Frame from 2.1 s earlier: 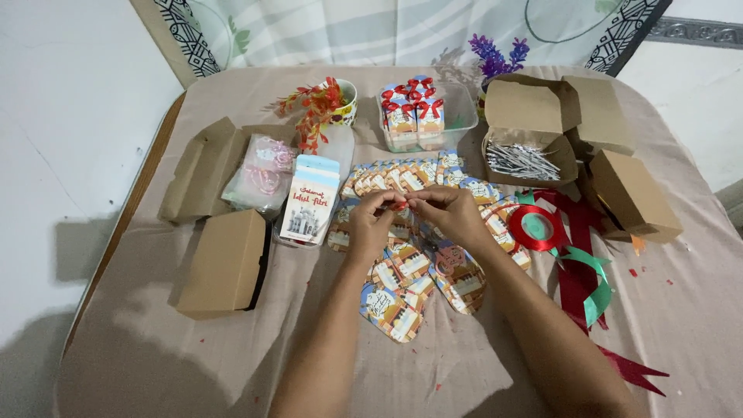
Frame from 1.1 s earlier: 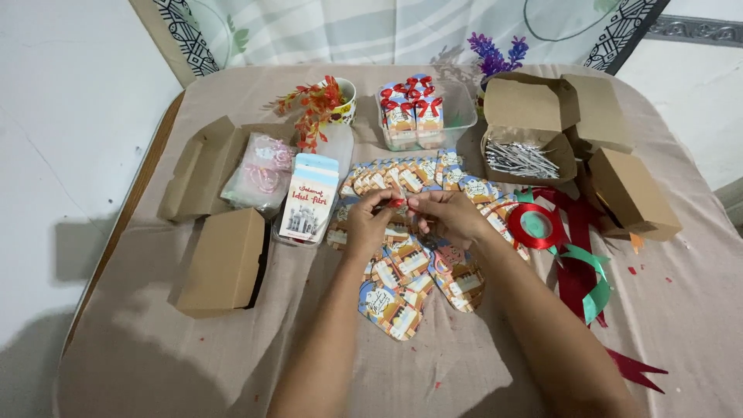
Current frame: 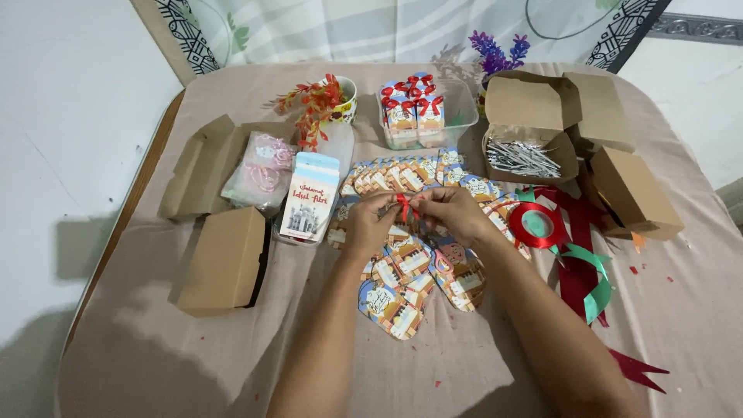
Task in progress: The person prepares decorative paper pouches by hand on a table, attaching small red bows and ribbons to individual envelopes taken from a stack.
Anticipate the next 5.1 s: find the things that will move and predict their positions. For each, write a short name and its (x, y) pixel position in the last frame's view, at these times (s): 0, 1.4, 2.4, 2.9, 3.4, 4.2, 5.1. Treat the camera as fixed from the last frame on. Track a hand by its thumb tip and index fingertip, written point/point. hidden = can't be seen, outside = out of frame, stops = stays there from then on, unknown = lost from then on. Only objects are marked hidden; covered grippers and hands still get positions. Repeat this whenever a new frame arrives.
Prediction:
small red ribbon bow: (404, 203) (407, 195) (403, 194) (406, 194) (408, 196) (397, 214) (393, 214)
left hand: (399, 206)/(402, 199) (404, 200)/(403, 195) (414, 207)/(402, 191) (409, 203)/(401, 192) (407, 207)/(406, 194) (400, 198)/(401, 202) (396, 193)/(395, 214)
right hand: (416, 205)/(415, 208) (412, 203)/(414, 191) (414, 200)/(413, 200) (416, 195)/(416, 191) (410, 204)/(410, 193) (407, 210)/(404, 205) (406, 208)/(401, 202)

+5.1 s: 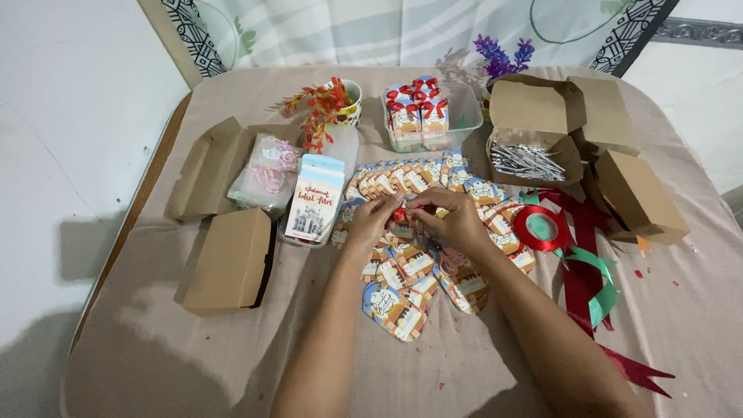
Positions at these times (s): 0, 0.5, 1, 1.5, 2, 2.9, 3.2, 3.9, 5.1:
small red ribbon bow: (398, 215) (398, 213) (419, 188) (432, 178) (419, 190) (405, 198) (417, 189) stops
blue and tan printed paper envelope: hidden hidden (400, 215) (399, 214) (406, 198) (405, 187) (405, 190) (410, 194) (413, 201)
left hand: (401, 194)/(400, 215) (402, 196)/(398, 212) (393, 189)/(395, 196) (413, 224)/(392, 196) (392, 195)/(393, 186) (395, 194)/(390, 175) (394, 196)/(391, 178) (406, 198)/(401, 178) (418, 206)/(415, 187)
right hand: (410, 209)/(406, 203) (410, 208)/(406, 204) (420, 193)/(423, 187) (435, 182)/(439, 177) (421, 193)/(426, 184) (419, 199)/(415, 193) (424, 189)/(426, 183) (425, 190)/(428, 183) (418, 192)/(425, 181)

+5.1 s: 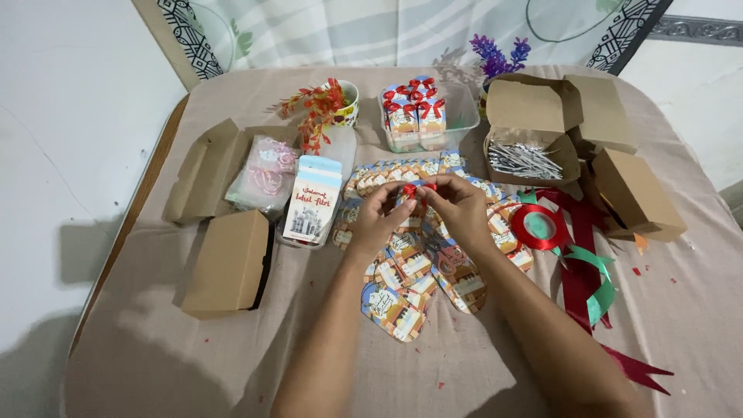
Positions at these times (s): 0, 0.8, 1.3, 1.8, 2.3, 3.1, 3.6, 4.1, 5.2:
small red ribbon bow: (416, 189) (409, 192) (414, 203) (421, 212) (414, 204) (411, 198) stops
blue and tan printed paper envelope: (410, 201) (408, 206) (409, 213) (411, 214) (409, 211) stops
left hand: (414, 205)/(412, 186) (407, 193)/(405, 192) (412, 202)/(409, 195) (416, 206)/(416, 200) (413, 201)/(409, 195) (408, 197)/(406, 191) (400, 194)/(395, 190) (404, 194)/(398, 191) (408, 197)/(403, 191)
right hand: (415, 192)/(421, 180) (412, 196)/(413, 193) (441, 178)/(424, 177) (422, 187)/(422, 178) (422, 188)/(426, 181) (422, 200)/(423, 183) (414, 204)/(411, 196) (410, 205)/(411, 210) (413, 197)/(416, 187)

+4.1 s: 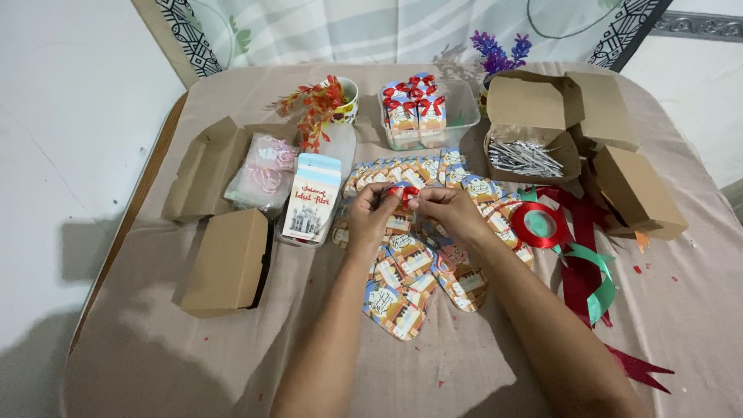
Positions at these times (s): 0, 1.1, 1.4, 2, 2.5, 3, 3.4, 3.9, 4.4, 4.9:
left hand: (404, 192)/(398, 189) (408, 195)/(403, 189) (406, 194)/(401, 186) (387, 201)/(399, 191) (410, 202)/(404, 194) stops
right hand: (410, 204)/(411, 208) (413, 196)/(416, 185) (416, 195)/(416, 190) (418, 194)/(417, 193) (416, 197)/(415, 192) (411, 199)/(411, 189) (413, 198)/(414, 193) stops

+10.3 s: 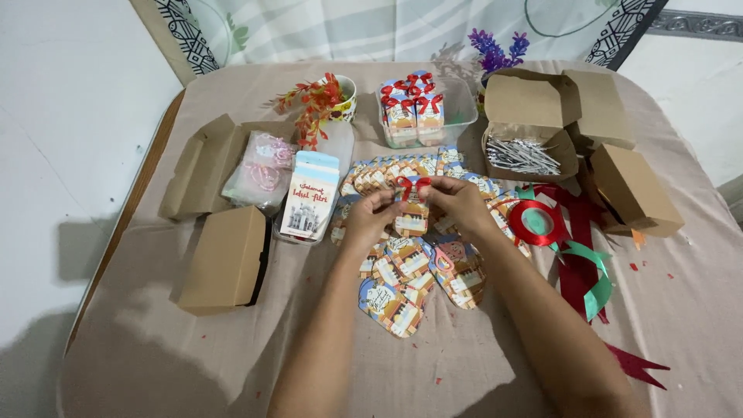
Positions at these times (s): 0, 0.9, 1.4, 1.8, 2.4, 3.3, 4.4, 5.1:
small red ribbon bow: (413, 185) (437, 152) (501, 66) (435, 68) (406, 101) (411, 98) (400, 102) (400, 102)
blue and tan printed paper envelope: (412, 208) (429, 177) (480, 90) (428, 90) (406, 116) (409, 114) (401, 119) (401, 119)
right hand: (418, 188)/(421, 184) (457, 164)/(451, 162) (511, 83)/(512, 86) (449, 74)/(451, 68) (419, 110)/(418, 101) (430, 95)/(430, 92) (475, 202)/(491, 199) (467, 230)/(476, 234)

